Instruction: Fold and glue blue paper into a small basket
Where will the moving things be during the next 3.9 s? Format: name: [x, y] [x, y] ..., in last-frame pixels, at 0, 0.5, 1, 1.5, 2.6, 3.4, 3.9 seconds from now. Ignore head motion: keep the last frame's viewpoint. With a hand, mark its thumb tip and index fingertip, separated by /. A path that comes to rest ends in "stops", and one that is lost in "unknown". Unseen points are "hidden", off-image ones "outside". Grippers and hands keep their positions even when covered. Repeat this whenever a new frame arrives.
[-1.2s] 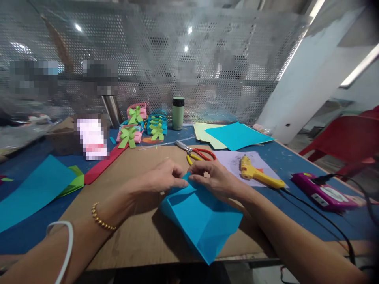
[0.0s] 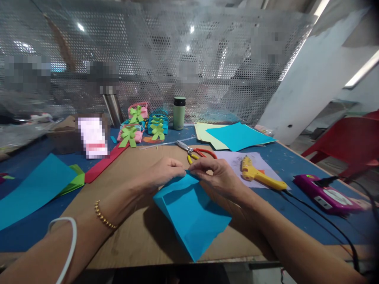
left hand: [186, 175]/[177, 177] [185, 175]/[179, 179] [185, 177]/[181, 181] [187, 174]/[175, 177] [187, 172]/[180, 178] [185, 172]/[185, 177] [187, 173]/[187, 177]

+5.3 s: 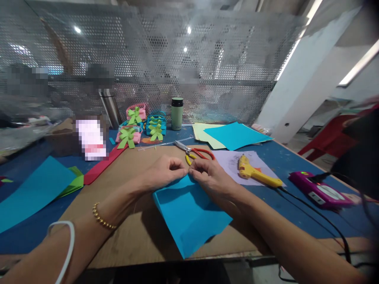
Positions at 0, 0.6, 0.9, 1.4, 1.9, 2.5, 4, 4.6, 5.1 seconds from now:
folded blue paper basket: [190, 214] [191, 214] [190, 214] [201, 221] [205, 198] [192, 175] [194, 201] [191, 200] [191, 201]
left hand: [189, 171]/[182, 179] [190, 170]/[181, 177] [189, 174]/[181, 179] [190, 181]/[181, 185] [189, 166]/[182, 172] [182, 155]/[178, 156] [190, 167]/[185, 172] [187, 167]/[184, 170] [186, 167]/[185, 170]
right hand: [191, 173]/[195, 177] [192, 173]/[195, 177] [191, 171]/[199, 179] [192, 177]/[194, 183] [209, 141]/[197, 157] [201, 151]/[198, 158] [191, 166]/[192, 167] [192, 166]/[186, 166] [194, 166]/[187, 168]

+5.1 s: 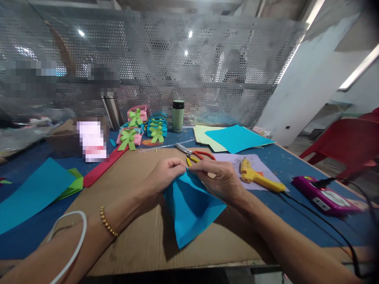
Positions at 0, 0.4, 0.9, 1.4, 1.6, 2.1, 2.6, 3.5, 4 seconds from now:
left hand: [188, 171]/[187, 173] [189, 169]/[186, 173] [190, 167]/[185, 174] [191, 169]/[185, 178] [192, 170]/[184, 179] [194, 165]/[183, 177] [194, 169]/[182, 179] [189, 170]/[178, 180] [192, 168]/[184, 178]
right hand: [196, 170]/[188, 171] [197, 170]/[189, 172] [194, 165]/[192, 172] [191, 169]/[199, 178] [191, 169]/[199, 177] [191, 170]/[197, 176] [189, 170]/[196, 177] [189, 172]/[195, 177] [191, 170]/[198, 177]

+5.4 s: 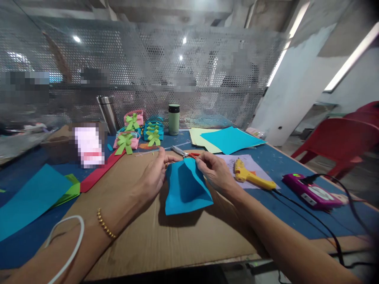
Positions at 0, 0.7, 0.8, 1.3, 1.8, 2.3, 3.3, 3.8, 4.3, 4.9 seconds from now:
folded blue paper basket: [187, 188] [192, 176] [192, 177] [190, 177] [190, 178] [189, 179] [187, 179] [187, 179] [187, 180] [182, 177]
left hand: [168, 146]/[179, 161] [183, 168]/[178, 164] [182, 168]/[178, 164] [179, 164]/[179, 161] [179, 162]/[179, 163] [177, 162]/[178, 163] [178, 165]/[177, 159] [178, 163]/[176, 159] [179, 165]/[178, 161] [172, 166]/[172, 161]

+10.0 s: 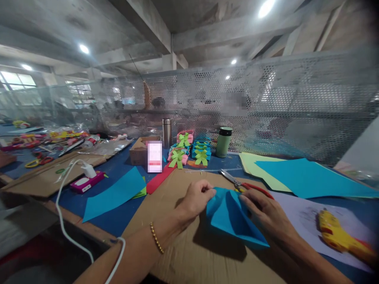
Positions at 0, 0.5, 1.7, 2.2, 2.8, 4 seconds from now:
left hand: [213, 191]/[211, 195] [215, 193]/[212, 194] [224, 194]/[232, 189] [222, 194]/[224, 200] [225, 198]/[229, 202] [226, 199]/[234, 202]
right hand: [237, 194]/[243, 205] [238, 195]/[246, 207] [230, 194]/[228, 196] [235, 201]/[233, 198] [239, 199]/[239, 199] [245, 200]/[236, 195]

